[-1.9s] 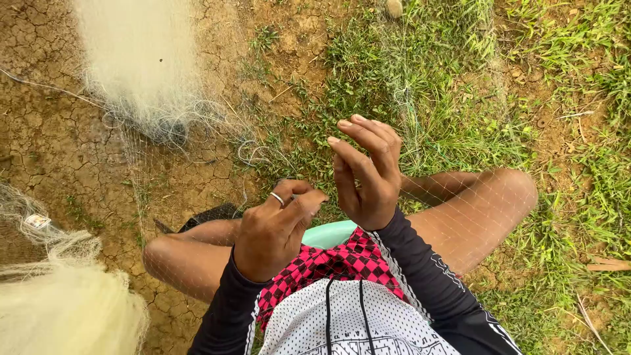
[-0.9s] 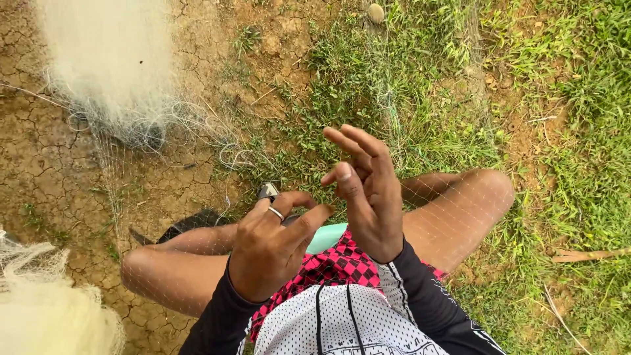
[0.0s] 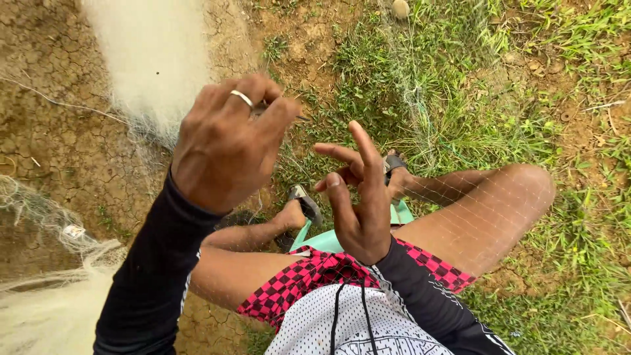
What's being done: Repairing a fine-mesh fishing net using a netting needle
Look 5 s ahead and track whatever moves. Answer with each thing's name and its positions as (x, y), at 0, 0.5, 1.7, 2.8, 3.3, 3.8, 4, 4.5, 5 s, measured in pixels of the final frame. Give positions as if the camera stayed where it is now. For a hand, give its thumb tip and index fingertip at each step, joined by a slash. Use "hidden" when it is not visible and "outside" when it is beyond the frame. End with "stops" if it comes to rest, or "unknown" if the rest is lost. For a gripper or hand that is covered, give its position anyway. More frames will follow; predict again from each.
black netting needle: (262, 106) (332, 152) hidden hidden hidden hidden (267, 45) (278, 23) (290, 30)
fine-mesh fishing net: (414, 163) (429, 152) (397, 157) (383, 166) (385, 162) (390, 160) (393, 160) (396, 157) (399, 161)
left hand: (279, 113)/(287, 106) (335, 169)/(358, 142) (289, 114)/(295, 106) unknown
right hand: (333, 174)/(353, 128) (337, 180)/(359, 131) (341, 152)/(347, 120) (331, 156)/(330, 130) (327, 158)/(329, 126) (328, 153)/(337, 117) (326, 149)/(334, 114) (328, 152)/(332, 120) (328, 153)/(329, 121)

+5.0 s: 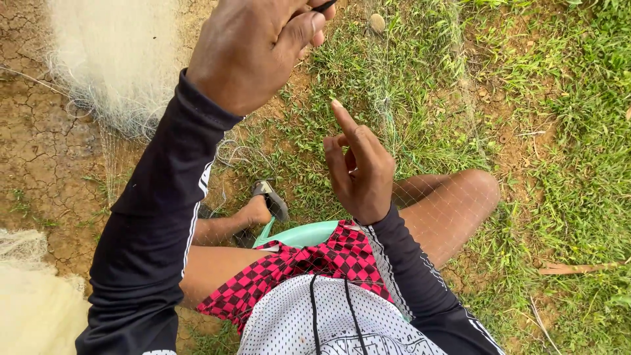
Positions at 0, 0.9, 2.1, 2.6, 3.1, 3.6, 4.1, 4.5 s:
black netting needle: (323, 6) (277, 99) (312, 178) (328, 171) (326, 84) (347, 90) (334, 84) (311, 83)
fine-mesh fishing net: (400, 153) (401, 158) (413, 150) (427, 150) (432, 153) (435, 154) (437, 157) (423, 160)
left hand: (321, 16)/(328, 20) (278, 100)/(290, 88) (333, 183)/(350, 184) (325, 184)/(353, 188) (326, 87)/(336, 82) (338, 89)/(363, 77) (355, 109)/(366, 111) (296, 74)/(297, 65)
right hand: (330, 139)/(338, 106) (324, 141)/(325, 134) (338, 131)/(339, 118) (328, 113)/(340, 98) (354, 108)/(346, 104) (367, 109)/(345, 108) (351, 115)/(339, 107) (327, 140)/(339, 125)

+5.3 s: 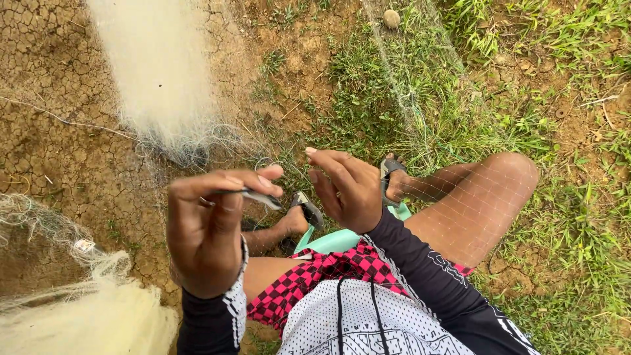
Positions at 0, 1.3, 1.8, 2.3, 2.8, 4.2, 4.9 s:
black netting needle: (252, 196) (216, 71) (267, 137) (300, 179) (285, 172) (301, 122) (305, 135)
fine-mesh fishing net: (408, 153) (388, 153) (373, 155) (385, 155) (387, 155) (393, 157) (400, 158)
left hand: (230, 192)/(230, 187) (203, 62)/(205, 56) (316, 208)/(324, 205) (295, 189)/(303, 162) (283, 181)/(292, 165) (286, 123)/(298, 117) (325, 143)/(333, 137)
right hand: (314, 169)/(310, 154) (312, 160)/(315, 134) (318, 156)/(304, 154) (332, 135)/(325, 136) (335, 139)/(328, 139) (342, 143)/(330, 146) (341, 139)/(331, 138)

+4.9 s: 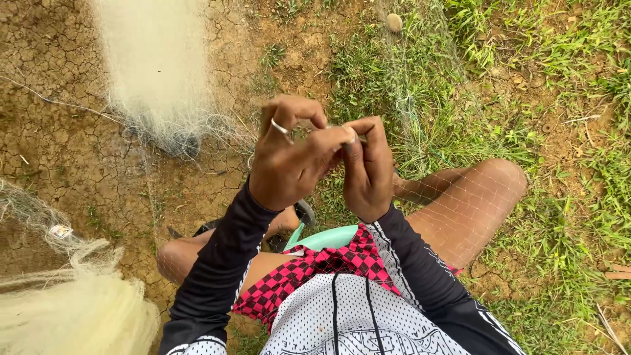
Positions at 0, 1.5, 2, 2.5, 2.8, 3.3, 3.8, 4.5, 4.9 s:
black netting needle: (320, 128) hidden (316, 128) (326, 129) (326, 131) (328, 134) (321, 133) (81, 46) (211, 27)
left hand: (340, 138)/(349, 133) (358, 292)/(381, 291) (300, 127)/(313, 124) (310, 126)/(324, 123) (310, 128)/(325, 126) (313, 132)/(329, 126) (350, 144)/(353, 136) outside/(76, 24) (203, 40)/(199, 56)
right hand: (354, 135)/(342, 134) (337, 168)/(322, 163) (370, 147)/(352, 151) (374, 144)/(355, 149) (371, 144)/(353, 149) (370, 143)/(351, 147) (369, 133)/(356, 139) (324, 141)/(329, 131) (317, 142)/(317, 119)

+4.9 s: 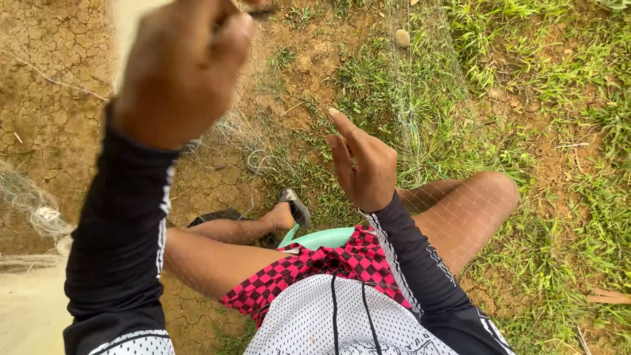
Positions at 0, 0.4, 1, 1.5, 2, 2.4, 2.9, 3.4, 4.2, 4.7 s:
black netting needle: (252, 15) (325, 44) (345, 81) (311, 157) (275, 239) (288, 248) (300, 261) (331, 271) (322, 97) (317, 102)
fine-mesh fishing net: (410, 166) (417, 163) (421, 163) (419, 157) (406, 153) (400, 151) (403, 153) (403, 157) (403, 158) (408, 157)
left hand: (242, 26)/(237, 40) (305, 27)/(316, 26) (329, 78)/(348, 58) (332, 161)/(339, 159) (287, 235)/(301, 220) (292, 238)/(307, 229) (314, 243)/(319, 244) (350, 258)/(352, 256) (318, 100)/(328, 96) (322, 99)/(332, 94)
right hand: (331, 138)/(334, 115) (339, 139)/(346, 110) (338, 139)/(351, 107) (344, 139)/(353, 109) (336, 145)/(338, 115) (333, 146)/(335, 120) (340, 142)/(351, 111) (327, 151)/(330, 147) (357, 139)/(348, 140) (362, 139)/(351, 138)

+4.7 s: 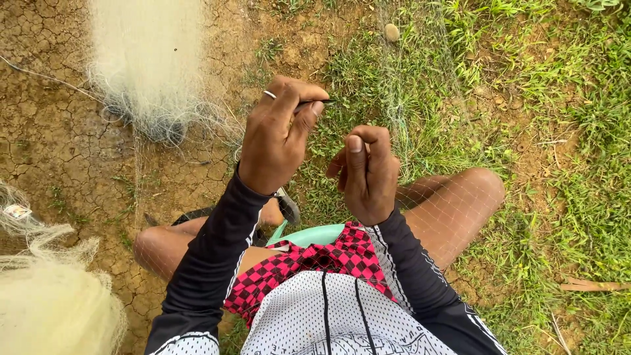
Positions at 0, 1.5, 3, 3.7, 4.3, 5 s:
black netting needle: (312, 104) (287, 157) (296, 168) (306, 171) (277, 150) (287, 73)
fine-mesh fishing net: (404, 162) (406, 162) (421, 158) (416, 162) stops
left hand: (316, 101)/(327, 96) (298, 163)/(294, 139) (300, 155)/(307, 151) (306, 164)/(314, 159) (279, 144)/(288, 137) (285, 73)/(290, 68)
right hand: (357, 142)/(346, 141) (326, 146)/(326, 125) (326, 161)/(331, 135) (329, 161)/(329, 134) (333, 160)/(329, 139) (335, 158)/(335, 135)

